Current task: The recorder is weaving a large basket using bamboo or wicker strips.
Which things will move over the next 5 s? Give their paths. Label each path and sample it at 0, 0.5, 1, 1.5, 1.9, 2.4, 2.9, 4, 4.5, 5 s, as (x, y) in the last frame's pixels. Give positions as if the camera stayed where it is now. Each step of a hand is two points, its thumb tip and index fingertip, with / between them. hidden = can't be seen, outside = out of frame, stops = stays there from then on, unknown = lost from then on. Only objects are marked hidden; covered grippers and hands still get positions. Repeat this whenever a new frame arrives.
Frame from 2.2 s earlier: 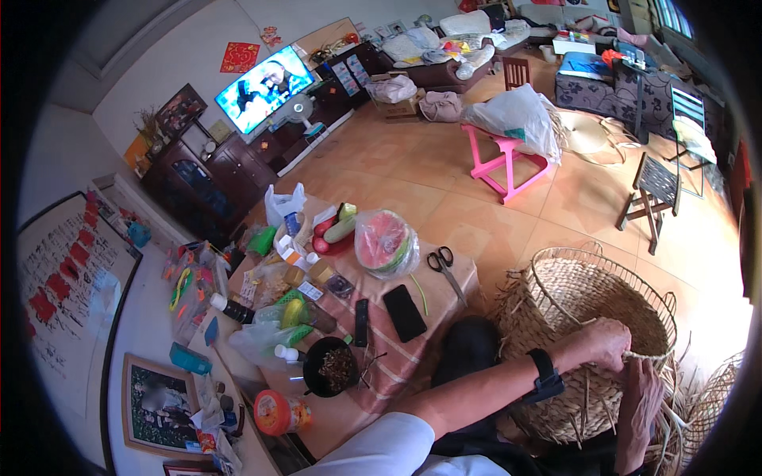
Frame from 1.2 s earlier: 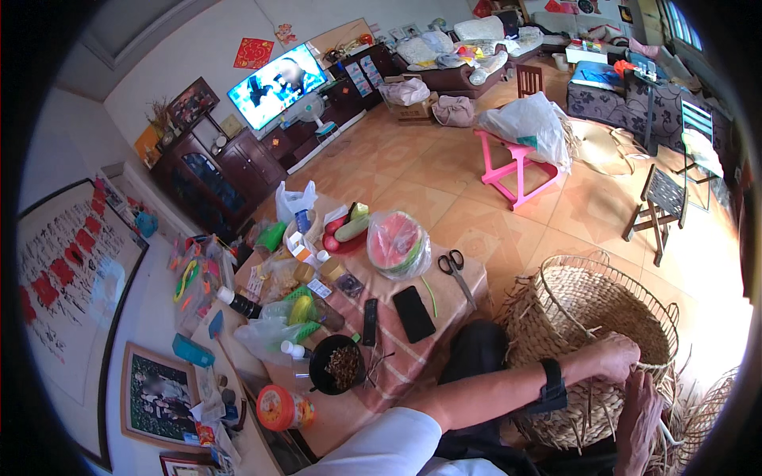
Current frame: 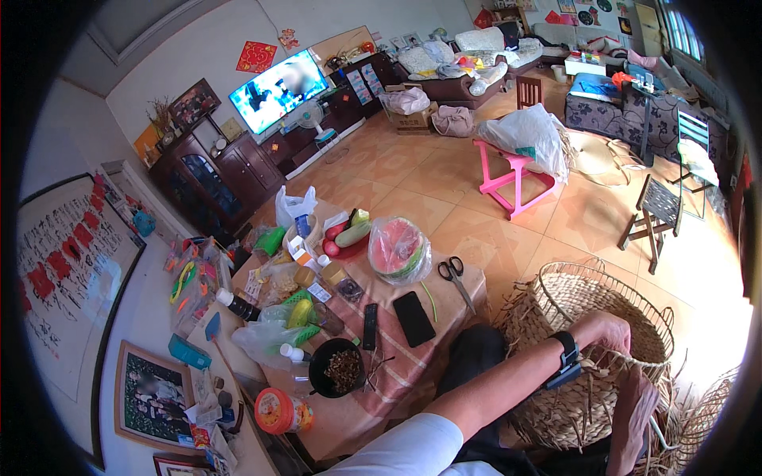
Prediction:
straw weaving strands: (626, 363) (623, 365) (628, 379) (625, 370) (631, 339) (622, 314) (630, 268) (621, 322) (637, 346) (625, 383)
left hand: (625, 361)/(620, 363) (616, 343)/(614, 343) (617, 362)/(607, 357) (622, 335)/(607, 332) (631, 317)/(615, 319) (617, 299)/(615, 291) (621, 292)/(613, 297) (632, 368)/(626, 363) (621, 376)/(621, 366) (615, 389)/(615, 381)
right hand: (629, 377)/(632, 384) (630, 388)/(634, 386) (629, 411)/(640, 391) (620, 412)/(631, 386) (642, 367)/(651, 362) (637, 322)/(640, 330) (665, 285)/(673, 262) (639, 353)/(638, 340) (641, 376)/(649, 368) (618, 397)/(631, 378)

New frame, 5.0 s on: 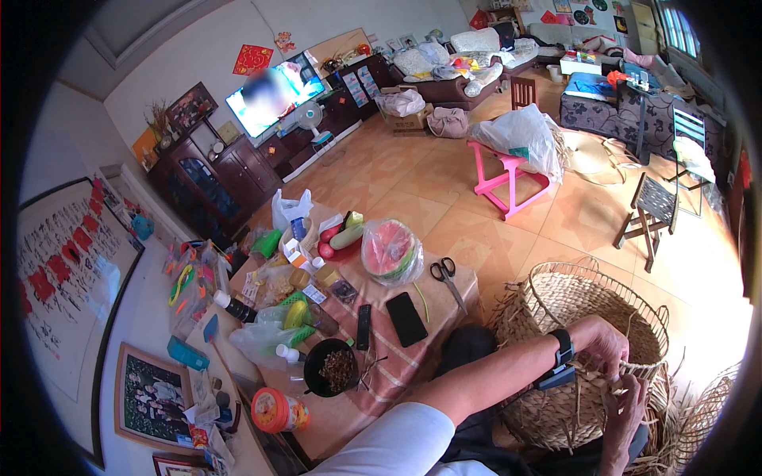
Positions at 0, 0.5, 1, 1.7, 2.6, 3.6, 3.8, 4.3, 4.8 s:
straw weaving strands: (619, 383) (614, 407) (619, 380) (610, 351) (616, 399) (611, 412) (632, 413) (628, 409) (667, 415)
left hand: (609, 389)/(609, 381) (605, 379)/(605, 369) (614, 373)/(614, 363) (603, 378)/(607, 370) (602, 386)/(605, 373) (597, 380)/(602, 371) (600, 381)/(604, 373) (600, 383)/(608, 374) (617, 380)/(611, 369)
right hand: (612, 397)/(625, 378) (612, 395)/(621, 380) (621, 390)/(627, 384) (618, 406)/(627, 389) (619, 449)/(626, 434) (616, 432)/(632, 413) (594, 408)/(610, 399) (617, 409)/(623, 403) (634, 386)/(639, 388)

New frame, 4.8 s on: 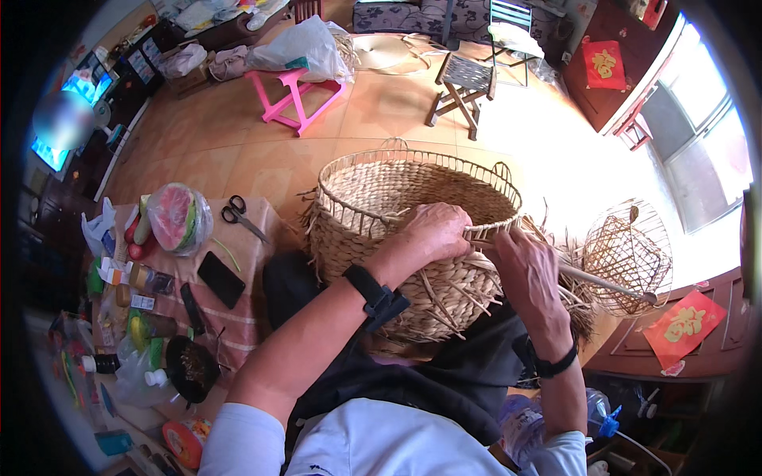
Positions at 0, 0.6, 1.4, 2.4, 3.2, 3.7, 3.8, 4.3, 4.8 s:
large woven basket: (417, 244) (414, 241) (428, 242) (413, 233) (407, 246) (406, 243) (403, 243) (401, 238) (400, 234)
straw weaving strands: (560, 269) (545, 289) (487, 248) (464, 221) (407, 255) (412, 235) (420, 228) (452, 211) (450, 208)
left hand: (472, 250)/(460, 241) (462, 222)/(452, 234) (464, 236)/(470, 233) (441, 230)/(428, 225) (381, 256)/(381, 232) (398, 250)/(394, 228) (399, 248)/(396, 229) (406, 254)/(406, 240) (407, 256)/(415, 243)
right hand: (497, 250)/(505, 251) (484, 247)/(486, 246) (503, 263)/(509, 266) (495, 226)/(510, 221) (430, 220)/(453, 226) (413, 216)/(415, 217) (430, 196)/(436, 197) (492, 173)/(490, 173) (461, 246)/(452, 228)

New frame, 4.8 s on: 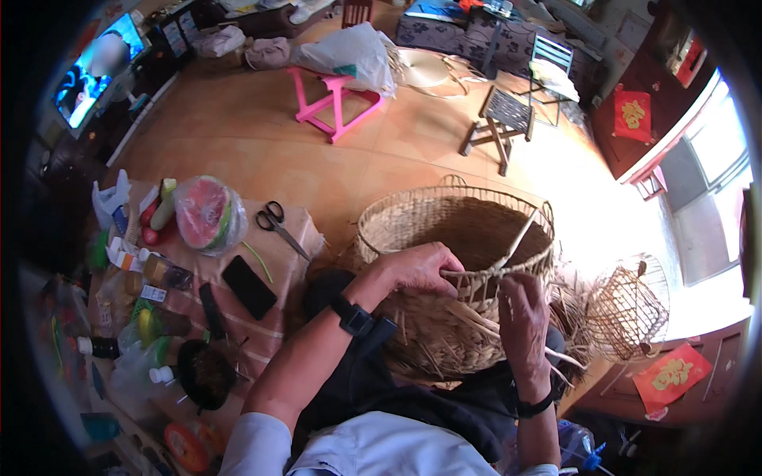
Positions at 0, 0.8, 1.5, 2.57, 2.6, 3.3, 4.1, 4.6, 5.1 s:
large woven basket: (452, 276) (461, 278) (465, 277) (469, 279) (468, 279) (463, 277) (462, 288) stops
straw weaving strands: (506, 262) (468, 276) (469, 315) (468, 325) (467, 325) (491, 321) (493, 308) (515, 313) (563, 301)
right hand: (508, 297)/(505, 281) (469, 297)/(472, 288) (472, 303)/(475, 293) (469, 343)/(463, 331) (473, 346)/(463, 331) (530, 336)/(528, 327) (467, 334)/(479, 318) (482, 333)/(480, 324) (491, 286)/(500, 289)

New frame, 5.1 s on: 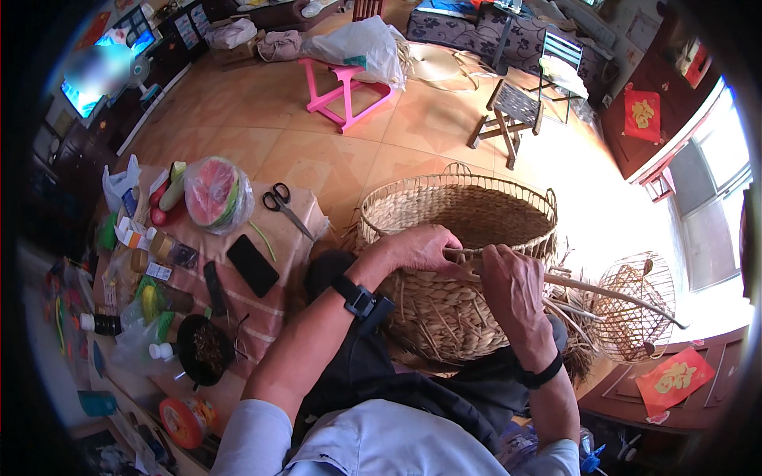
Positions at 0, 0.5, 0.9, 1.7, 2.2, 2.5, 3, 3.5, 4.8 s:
straw weaving strands: (560, 281) (507, 274) (488, 269) (479, 264) (457, 246) (465, 229) (487, 221) (502, 214) (519, 238)
left hand: (463, 280)/(455, 268) (468, 266)/(470, 259) (461, 267)/(465, 258) (459, 245)/(459, 243) (456, 232)/(448, 236) (457, 200)/(458, 191) (460, 256)/(445, 222) (461, 261)/(453, 248) (465, 277)/(469, 276)
right hand: (486, 264)/(494, 267) (497, 281)/(508, 281) (481, 272)/(488, 276) (486, 282)/(486, 273) (480, 278)/(489, 271) (467, 241)/(475, 234) (514, 189)/(523, 192) (543, 167)/(546, 164) (481, 292)/(485, 271)

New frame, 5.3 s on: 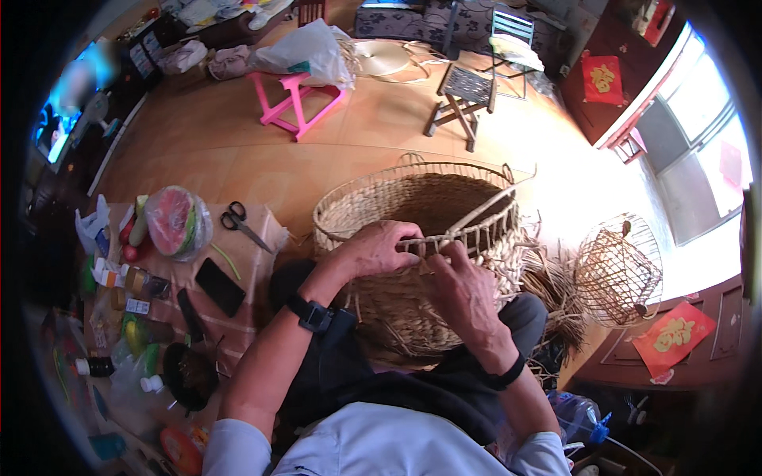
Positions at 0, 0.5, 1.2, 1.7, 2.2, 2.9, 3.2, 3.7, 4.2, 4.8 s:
straw weaving strands: (470, 217) (413, 248) (458, 273) (476, 276) (479, 275) (475, 270) (454, 249) (454, 252) (465, 256) (456, 257)
left hand: (418, 262)/(416, 248) (414, 266)/(410, 249) (425, 264)/(420, 251) (423, 267)/(418, 259) (429, 262)/(422, 262) (443, 261)/(440, 251) (442, 266)/(438, 251) (441, 257)/(439, 250) (439, 253)/(442, 244) (438, 236)/(439, 237)
right hand: (433, 279)/(432, 265) (420, 277)/(412, 249) (448, 340)/(445, 322) (525, 281)/(537, 286) (435, 303)/(451, 293) (479, 246)/(482, 247) (467, 238)/(473, 242) (466, 270)/(451, 250) (463, 274)/(456, 264) (475, 273)/(474, 270)

